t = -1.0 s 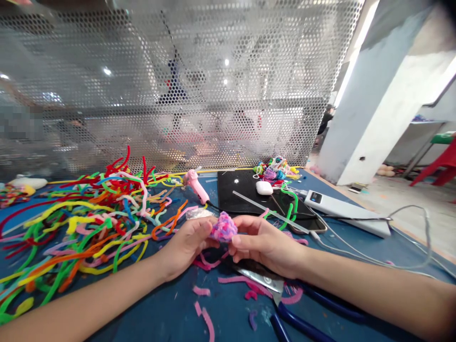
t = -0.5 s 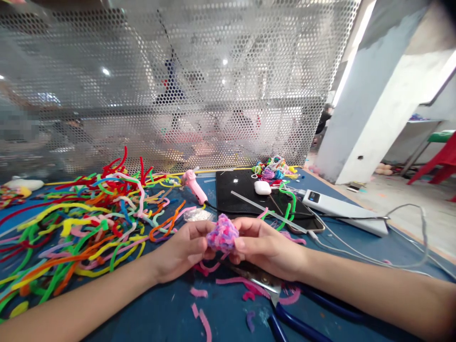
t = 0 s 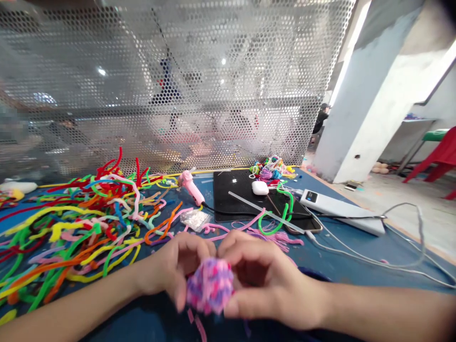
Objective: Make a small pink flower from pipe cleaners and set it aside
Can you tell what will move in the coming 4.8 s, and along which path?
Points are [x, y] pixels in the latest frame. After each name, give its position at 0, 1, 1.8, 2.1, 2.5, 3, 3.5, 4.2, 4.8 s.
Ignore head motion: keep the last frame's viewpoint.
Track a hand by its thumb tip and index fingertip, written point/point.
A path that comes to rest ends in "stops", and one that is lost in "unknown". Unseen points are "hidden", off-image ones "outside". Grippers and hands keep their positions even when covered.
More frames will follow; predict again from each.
pink and purple pipe cleaner flower: [210, 286] [219, 284] [215, 239] [217, 230] [218, 235] [219, 227] [216, 232] [217, 229] [215, 240]
left hand: [179, 313]/[208, 274] [219, 299]/[215, 304] [211, 245]/[220, 242] [209, 239]/[217, 233] [211, 250]/[210, 212] [211, 233]/[212, 228] [205, 235]/[203, 230] [205, 238]/[202, 219] [205, 232]/[205, 231]
right hand: [227, 322]/[221, 284] [225, 295]/[228, 295] [225, 243]/[221, 245] [223, 240]/[217, 233] [221, 247]/[221, 238] [229, 234]/[226, 214] [226, 245]/[221, 229] [233, 238]/[223, 234] [226, 249]/[216, 240]

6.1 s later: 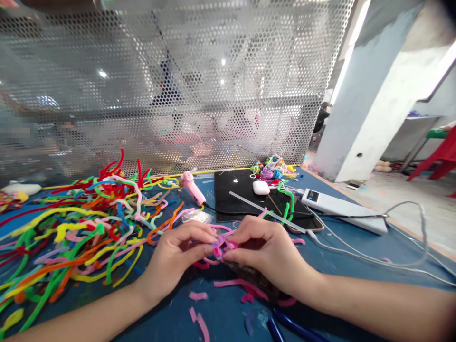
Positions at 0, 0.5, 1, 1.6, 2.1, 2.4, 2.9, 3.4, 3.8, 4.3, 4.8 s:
pink and purple pipe cleaner flower: [222, 247] [220, 231] [220, 240] [221, 239] [221, 236] [224, 230] [211, 228] [216, 241] [216, 242] [214, 248] [216, 236]
left hand: [215, 247]/[214, 247] [211, 234]/[211, 225] [216, 241]/[218, 237] [220, 235]/[222, 235] [218, 229]/[219, 229] [224, 246]/[220, 221] [212, 229]/[213, 218] [218, 237]/[222, 240] [215, 233]/[223, 241] [217, 252]/[217, 246] [211, 230]/[221, 227]
right hand: [221, 256]/[227, 250] [227, 233]/[226, 225] [225, 244]/[225, 240] [221, 233]/[226, 237] [222, 248]/[226, 232] [221, 252]/[227, 233] [226, 229]/[226, 225] [224, 227]/[227, 237] [220, 247]/[224, 242] [219, 250]/[226, 246] [219, 253]/[224, 235]

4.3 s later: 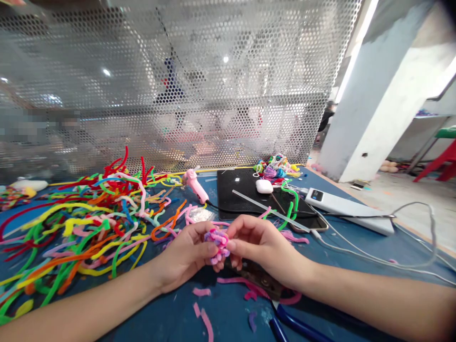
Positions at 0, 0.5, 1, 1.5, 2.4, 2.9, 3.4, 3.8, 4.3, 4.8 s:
pink and purple pipe cleaner flower: [218, 244] [220, 233] [228, 245] [236, 250] [225, 257] [224, 254] [219, 264] [239, 220] [233, 203] [233, 203]
left hand: [221, 249]/[221, 243] [215, 227]/[225, 224] [221, 235]/[226, 239] [237, 293]/[234, 236] [224, 263]/[224, 263] [227, 262]/[220, 265] [232, 275]/[216, 273] [222, 251]/[220, 229] [207, 233]/[214, 232] unknown
right hand: [224, 246]/[229, 243] [223, 250]/[227, 232] [220, 254]/[235, 261] [234, 233]/[255, 260] [225, 241]/[234, 263] [224, 235]/[239, 258] [225, 238]/[228, 253] [235, 227]/[247, 225] [245, 242]/[241, 247] [258, 295]/[272, 281]

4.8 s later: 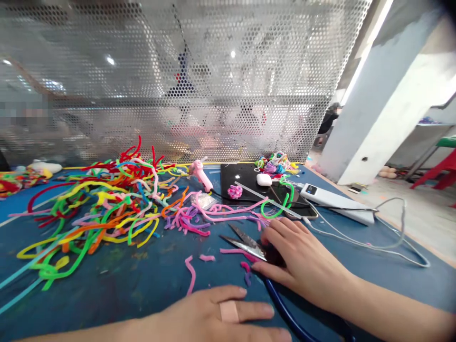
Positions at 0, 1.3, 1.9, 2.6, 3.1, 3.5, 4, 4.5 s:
large blue-handled scissors: [267, 261] hidden [303, 280] [303, 280] [303, 280] [307, 258] [308, 264] [297, 231]
right hand: [253, 260]/[265, 252] [150, 192]/[154, 197] [193, 166]/[198, 176] [227, 210]/[227, 212] [263, 219]/[264, 218] [338, 300]/[320, 277] [348, 290]/[333, 282] [294, 232]/[306, 266]

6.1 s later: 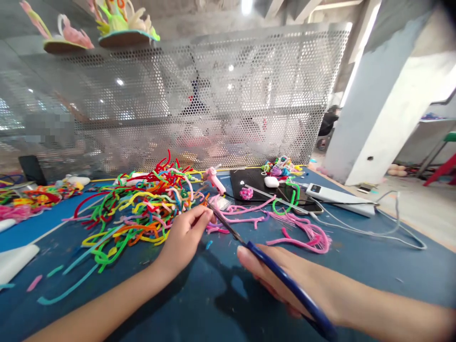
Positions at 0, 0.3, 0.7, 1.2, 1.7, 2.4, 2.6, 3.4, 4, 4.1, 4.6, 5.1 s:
large blue-handled scissors: [246, 245] [237, 242] [238, 242] [243, 227] [208, 214] [297, 210] [326, 229] [329, 226] stops
small clear bag of white beads: [220, 202] [220, 202] [220, 202] [220, 202] [220, 202] [220, 202] [220, 202] [220, 202] [228, 194] [230, 192] [237, 184] [237, 216]
left hand: [213, 212]/[212, 227] [209, 211]/[206, 225] [208, 211]/[204, 225] [182, 184]/[187, 194] [169, 173]/[177, 182] [223, 231]/[221, 251] [223, 234]/[221, 252] [276, 267]/[279, 285] [229, 202]/[234, 205] [224, 199]/[227, 193] [220, 188]/[225, 188] [238, 212]/[231, 201]
right hand: [244, 268]/[245, 279] [239, 267]/[234, 261] [228, 250]/[250, 262] [235, 238]/[254, 251] [194, 228]/[223, 210] [290, 221]/[307, 222] [327, 237]/[336, 236] [259, 225]/[257, 228] [225, 205]/[223, 207] [225, 200]/[223, 203] [248, 167]/[251, 174] [247, 214]/[250, 206]

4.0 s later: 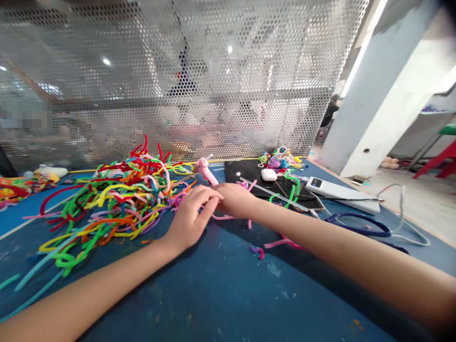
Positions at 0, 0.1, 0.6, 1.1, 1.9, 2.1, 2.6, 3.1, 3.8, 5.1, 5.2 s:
small clear bag of white beads: [219, 190] [221, 188] [230, 179] [228, 218] [239, 231] [236, 228] [236, 224] [240, 223] [238, 227] [218, 240] [217, 239]
left hand: [217, 201]/[224, 204] [213, 196]/[217, 189] [210, 183]/[216, 182] [229, 213]/[221, 200] [240, 233]/[233, 248] [234, 226]/[226, 241] [234, 217]/[225, 233] [233, 212]/[228, 232] [209, 253]/[207, 221] [215, 263]/[213, 223] [215, 263]/[213, 223]
right hand: [216, 202]/[213, 204] [215, 197]/[214, 199] [241, 159]/[244, 168] [238, 218]/[243, 205] [238, 230]/[249, 220] [234, 229]/[244, 219] [238, 227]/[235, 208] [232, 248]/[233, 203] [232, 241]/[232, 217] [212, 252]/[201, 234] [212, 251]/[200, 234]

